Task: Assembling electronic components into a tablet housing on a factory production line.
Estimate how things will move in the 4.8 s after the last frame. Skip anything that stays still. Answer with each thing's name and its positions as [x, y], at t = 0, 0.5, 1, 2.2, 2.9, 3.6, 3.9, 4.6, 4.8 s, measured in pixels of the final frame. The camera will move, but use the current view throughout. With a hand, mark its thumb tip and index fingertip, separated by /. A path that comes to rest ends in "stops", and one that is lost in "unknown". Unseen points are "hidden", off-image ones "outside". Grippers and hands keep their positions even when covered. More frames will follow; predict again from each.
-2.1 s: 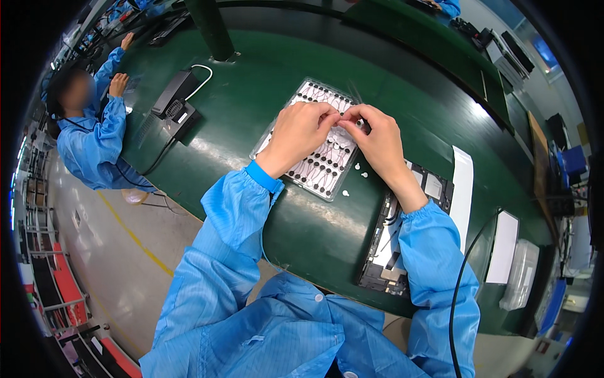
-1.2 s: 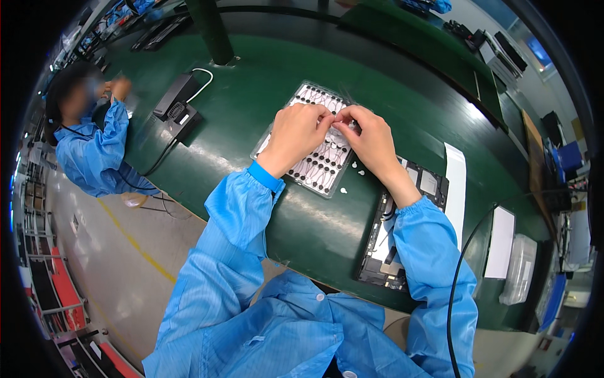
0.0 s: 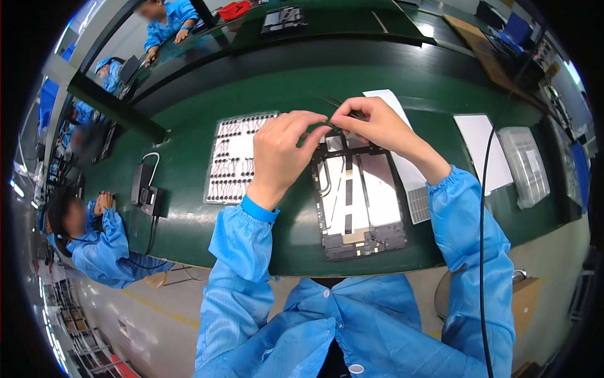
black tablet housing with silver plates: [358, 197] [358, 197] [358, 197] [358, 197] [359, 190] [242, 77] [217, 86] stops
black tablet housing with silver plates: [284, 19] [284, 19] [284, 19] [284, 19] [284, 19] [284, 19] [284, 19] [296, 19] [298, 31]
black tweezers: [345, 109] [394, 118] [393, 125] [386, 126] [416, 186] [295, 54] hidden hidden hidden
small round black wired component: [328, 122] [368, 141] [372, 144] [368, 146] hidden hidden hidden hidden hidden
left hand: [319, 126]/[316, 119] [364, 138]/[361, 136] [368, 150]/[364, 146] [364, 148]/[357, 146] [336, 162]/[336, 145] [333, 205]/[341, 201] [328, 225]/[334, 226] [324, 225]/[330, 227] [330, 226]/[335, 227]
right hand: [332, 122]/[333, 126] [376, 140]/[384, 123] [377, 140]/[384, 129] [370, 150]/[379, 131] [390, 193]/[408, 177] [282, 62]/[293, 52] [289, 31]/[289, 26] [311, 31]/[308, 28] [322, 47]/[312, 40]

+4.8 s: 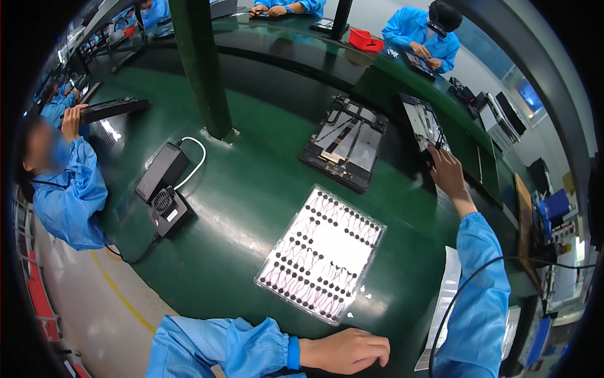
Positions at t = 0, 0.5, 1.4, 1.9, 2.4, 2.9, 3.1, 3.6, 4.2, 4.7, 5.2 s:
black tablet housing with silver plates: [424, 128] [459, 178] [401, 304] [421, 317] [421, 317] [421, 317] [421, 317] [393, 325] [398, 330] [393, 329] [390, 324]
black tweezers: hidden hidden [449, 291] [466, 301] [460, 320] [456, 320] [466, 317] [449, 280] [426, 263] [424, 262] [452, 263]
small gray adhesive pad: hidden hidden hidden hidden [434, 331] [434, 331] [444, 326] [426, 309] [397, 282] [396, 278] hidden
left hand: [372, 357]/[378, 361] [381, 321]/[392, 326] [368, 313]/[380, 271] [394, 350]/[416, 334] [408, 355]/[429, 343] unknown
right hand: [431, 159]/[429, 147] [497, 206]/[501, 196] [442, 292]/[447, 284] [463, 297]/[470, 284] [457, 322]/[450, 315] [453, 321]/[447, 316] [462, 317]/[456, 312] [451, 280]/[442, 273] [421, 263]/[413, 261] [417, 264]/[410, 262] [449, 264]/[443, 254]

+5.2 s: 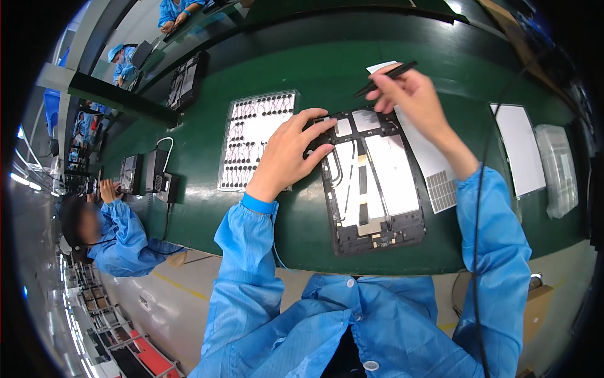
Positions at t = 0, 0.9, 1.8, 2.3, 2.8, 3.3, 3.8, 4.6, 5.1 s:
black tweezers: [387, 78] [461, 150] [398, 92] [393, 95] [398, 86] [416, 85] [419, 84] [299, 89] [288, 103]
small round black wired component: hidden hidden hidden hidden hidden hidden [255, 105] [274, 106] [273, 111]
small gray adhesive pad: hidden [438, 178] [376, 119] [373, 123] hidden hidden hidden hidden hidden
right hand: [378, 79]/[372, 77] [454, 152]/[449, 153] [391, 86]/[387, 94] [385, 91]/[384, 102] [393, 85]/[387, 86] [405, 85]/[399, 83] [410, 83]/[404, 81] [276, 106]/[278, 97] [274, 107]/[273, 105]

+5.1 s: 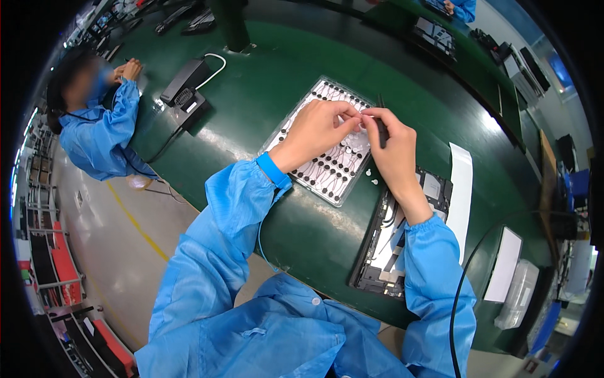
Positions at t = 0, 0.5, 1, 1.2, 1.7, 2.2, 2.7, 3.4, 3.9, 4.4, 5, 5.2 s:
black tweezers: [381, 123] [377, 126] [374, 128] [374, 129] [385, 118] [441, 151] [452, 203] [463, 183] [463, 182] [453, 182] stops
small round black wired component: [361, 118] [363, 119] [361, 118] [363, 118] [361, 111] [423, 145] [444, 193] [436, 193] [435, 194] stops
left hand: [356, 119]/[357, 119] [355, 121]/[357, 118] [354, 121]/[354, 119] [355, 122]/[355, 119] [350, 110]/[352, 106] [420, 145]/[419, 142] [439, 194]/[444, 191] [431, 193]/[426, 188] [433, 199]/[427, 195] [431, 200]/[431, 194] [430, 199]/[429, 194] [430, 194]/[431, 188]
right hand: [367, 117]/[367, 113] [368, 118]/[369, 119] [368, 120]/[368, 122] [372, 123]/[370, 124] [370, 116]/[373, 116] [426, 150]/[429, 141] [446, 195]/[439, 191] [441, 193]/[447, 180] [436, 195]/[444, 178] [432, 193]/[445, 182] stops

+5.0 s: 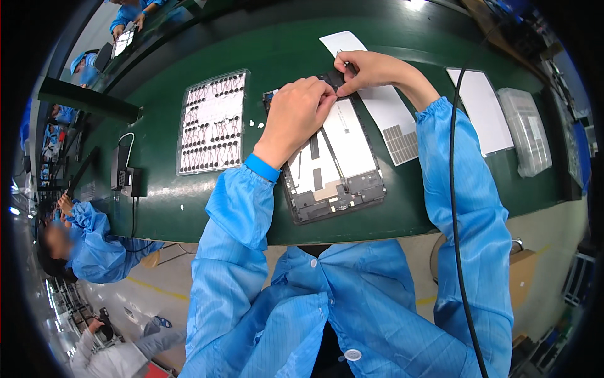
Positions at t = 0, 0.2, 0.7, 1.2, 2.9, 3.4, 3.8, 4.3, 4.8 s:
black tablet housing with silver plates: [330, 154] [330, 154] [327, 148] [299, 33] [190, 51] stops
black tablet housing with silver plates: outside outside outside outside outside [350, 137] [302, 107] [336, 121] [348, 111]
black tweezers: [349, 68] [351, 70] [382, 105] outside hidden hidden [395, 91] [436, 92] [431, 108]
left hand: [332, 99]/[327, 96] [330, 94]/[326, 89] [315, 82]/[317, 79] [298, 116]/[303, 106] [334, 157]/[343, 157] [301, 110]/[329, 110] [273, 112]/[270, 99] [305, 138]/[289, 97] [385, 164]/[394, 150]
right hand: [339, 94]/[346, 75] [341, 96]/[346, 77] [359, 119]/[369, 111] [348, 5]/outside outside [390, 48]/[381, 25] [384, 99]/[371, 86] [422, 84]/[413, 61] [418, 104]/[412, 104]

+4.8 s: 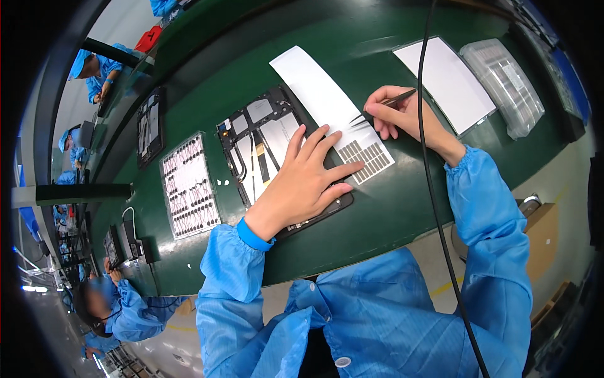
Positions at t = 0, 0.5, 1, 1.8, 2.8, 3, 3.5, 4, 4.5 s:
black tablet housing with silver plates: [278, 159] [278, 159] [278, 159] [282, 208] [304, 198] stops
black tweezers: [385, 106] [377, 111] [392, 90] [274, 114] [285, 94] [345, 77] [374, 113] [379, 98] [306, 92]
small gray adhesive pad: hidden [354, 145] [362, 114] [259, 159] hidden hidden hidden hidden hidden
small gray adhesive pad: hidden hidden hidden hidden hidden hidden [357, 149] [359, 130] [290, 132]
left hand: [349, 185]/[358, 165] [346, 185]/[360, 164] [309, 143]/[319, 113] [250, 170]/[238, 139] [257, 178]/[260, 163] [263, 176]/[267, 160] [355, 194]/[367, 169] [357, 188]/[367, 164] [281, 156]/[281, 150]
right hand: [369, 108]/[364, 108] [364, 118]/[364, 120] [381, 86]/[378, 90] [262, 120]/[269, 118] [270, 106]/[270, 101] [336, 78]/[332, 79] [364, 116]/[365, 117] [369, 96]/[369, 102] [294, 90]/[298, 99]

